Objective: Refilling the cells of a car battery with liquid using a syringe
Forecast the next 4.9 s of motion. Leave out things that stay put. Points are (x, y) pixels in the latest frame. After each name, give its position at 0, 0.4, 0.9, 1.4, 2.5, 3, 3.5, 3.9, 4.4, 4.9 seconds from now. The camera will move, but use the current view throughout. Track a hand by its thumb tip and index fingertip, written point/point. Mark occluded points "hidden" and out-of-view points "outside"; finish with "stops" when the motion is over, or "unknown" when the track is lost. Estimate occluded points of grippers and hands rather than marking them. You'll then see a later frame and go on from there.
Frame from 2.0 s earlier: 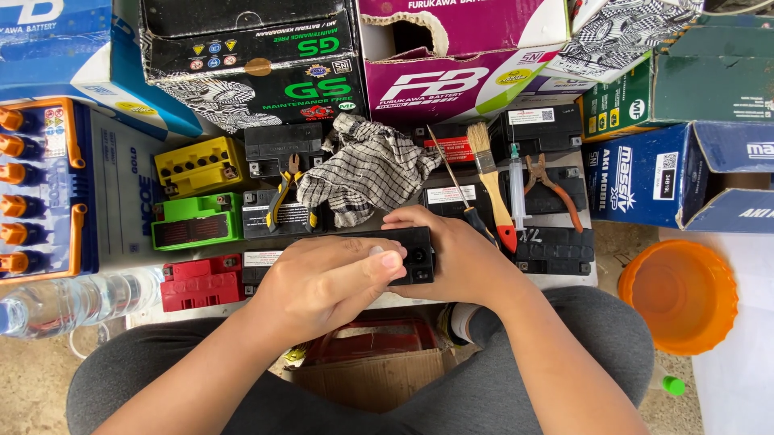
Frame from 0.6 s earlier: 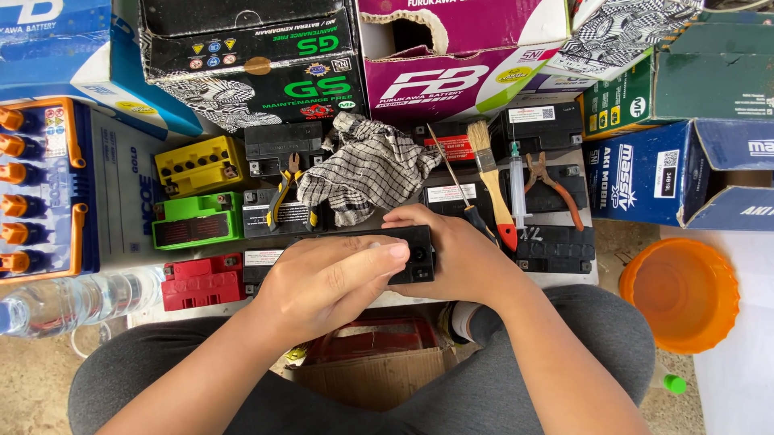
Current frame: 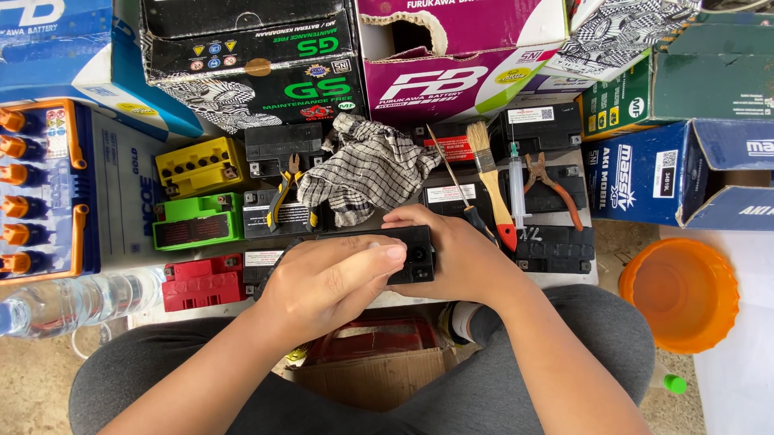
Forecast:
clear plastic syringe: (376, 248) (378, 248) (376, 249) (377, 251) (376, 259) (350, 257) (386, 258) (498, 333) (707, 375) (742, 359)
left hand: (384, 264)/(400, 250) (392, 262)/(400, 247) (390, 261)/(401, 251) (390, 263)/(404, 253) (390, 267)/(388, 254) (371, 265)/(342, 254) (389, 282)/(355, 294) (504, 353)/(472, 375) (690, 388)/(710, 383) (736, 375)/(745, 365)
right hand: (390, 296)/(386, 223) (392, 291)/(388, 221) (392, 296)/(390, 225) (394, 294)/(388, 223) (393, 294)/(390, 229) (390, 296)/(389, 228) (419, 293)/(448, 178) (519, 324)/(541, 306) (717, 362)/(729, 360) (713, 354)/(738, 353)

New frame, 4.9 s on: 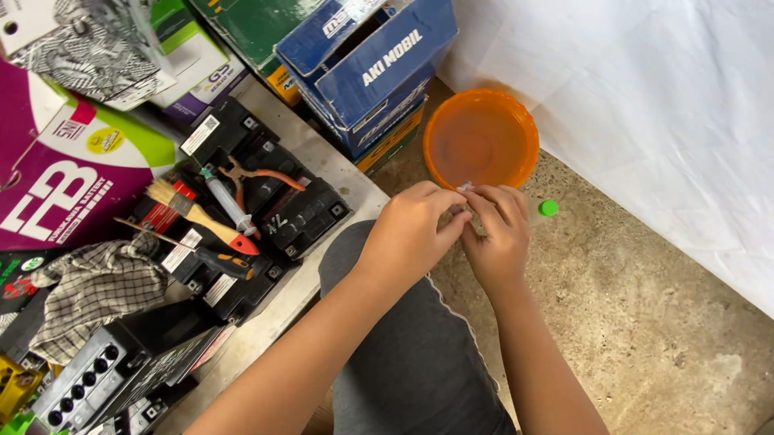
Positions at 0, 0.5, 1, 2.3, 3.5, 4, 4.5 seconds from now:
clear plastic syringe: (463, 193) (464, 169) (466, 164) (461, 162) (464, 182) (348, 236) (79, 418)
left hand: (459, 213)/(462, 198) (466, 176)/(457, 154) (461, 168)/(457, 153) (462, 168)/(451, 151) (452, 223)/(443, 173) (317, 343)/(309, 316) outside
right hand: (455, 203)/(462, 190) (464, 183)/(473, 166) (458, 177)/(461, 163) (468, 168)/(464, 157) (461, 179)/(475, 168) (335, 237)/(332, 217) outside/(78, 412)

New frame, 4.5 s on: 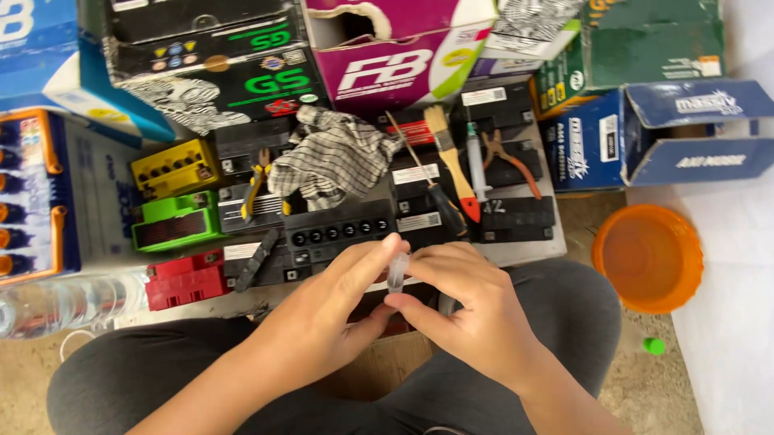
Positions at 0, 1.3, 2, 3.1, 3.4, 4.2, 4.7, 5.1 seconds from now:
clear plastic syringe: (397, 272) (315, 207) (324, 216) (323, 220) (325, 221) (330, 227) stops
left hand: (388, 310)/(397, 237) (330, 227)/(298, 173) (332, 236)/(317, 192) (327, 235)/(312, 201) (327, 237)/(317, 202) (332, 238)/(323, 204) (334, 237)/(327, 203) (341, 237)/(329, 199)
right hand: (392, 299)/(393, 265) (387, 162)/(339, 175) (391, 161)/(338, 183) stops

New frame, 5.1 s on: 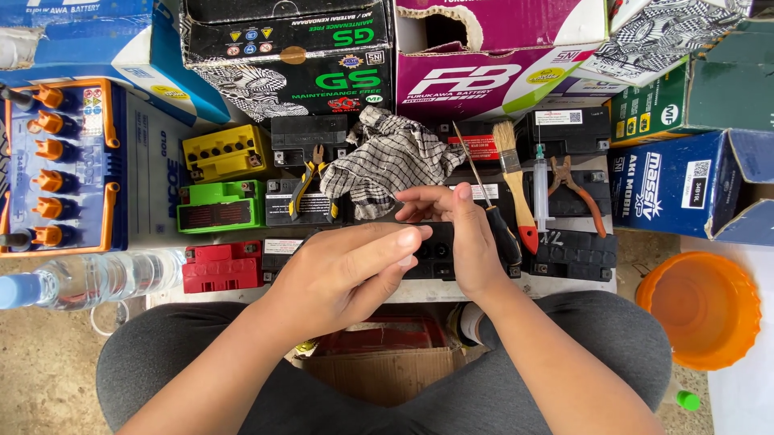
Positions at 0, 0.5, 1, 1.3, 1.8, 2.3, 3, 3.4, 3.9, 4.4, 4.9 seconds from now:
clear plastic syringe: (406, 255) (404, 248) hidden hidden hidden hidden hidden hidden hidden (372, 244) (417, 264)
left hand: (406, 264)/(413, 233) (403, 262)/(406, 223) (405, 258)/(425, 238) (403, 260)/(422, 240) (404, 259)/(429, 240) (406, 259)/(426, 243) (405, 260)/(422, 243) (407, 258)/(422, 243) (410, 261)/(430, 245) (393, 250)/(384, 218) (411, 286)/(390, 285)
right hand: (466, 186)/(397, 200) (464, 185)/(396, 201) (465, 184)/(396, 201) (465, 184)/(396, 201) (467, 185)/(396, 201) (466, 186)/(396, 201) (466, 186)/(396, 201) (467, 185)/(396, 201) (467, 182)/(399, 196) (467, 181)/(401, 195) (477, 245)/(472, 214)

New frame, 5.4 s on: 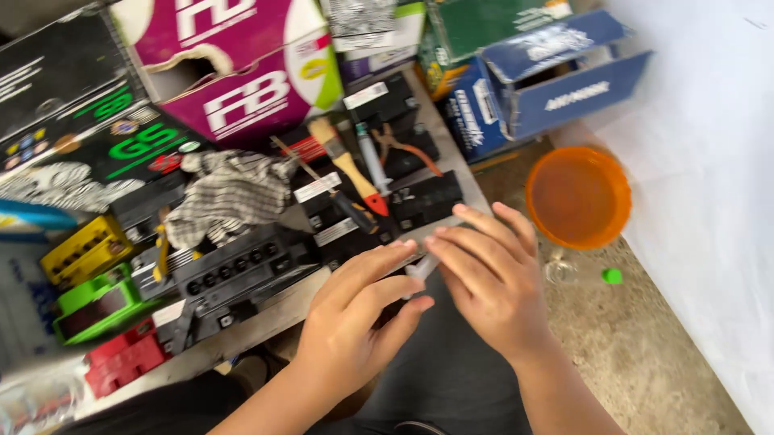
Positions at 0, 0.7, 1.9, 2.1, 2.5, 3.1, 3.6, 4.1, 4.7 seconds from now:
clear plastic syringe: (422, 267) (594, 223) (569, 199) (570, 197) (567, 192) (563, 198) (568, 202) (583, 215) (446, 245)
left hand: (427, 300)/(418, 284) (585, 243)/(582, 234) (573, 202)/(564, 189) (571, 201)/(562, 187) (567, 197)/(557, 183) (567, 202)/(558, 182) (573, 206)/(571, 191) (601, 233)/(587, 191) (410, 304)/(393, 249)
right hand: (439, 248)/(426, 242) (575, 236)/(589, 223) (562, 211)/(561, 205) (562, 207)/(561, 203) (563, 205)/(560, 199) (562, 206)/(563, 197) (568, 205)/(570, 200) (585, 213)/(594, 206) (421, 258)/(428, 234)

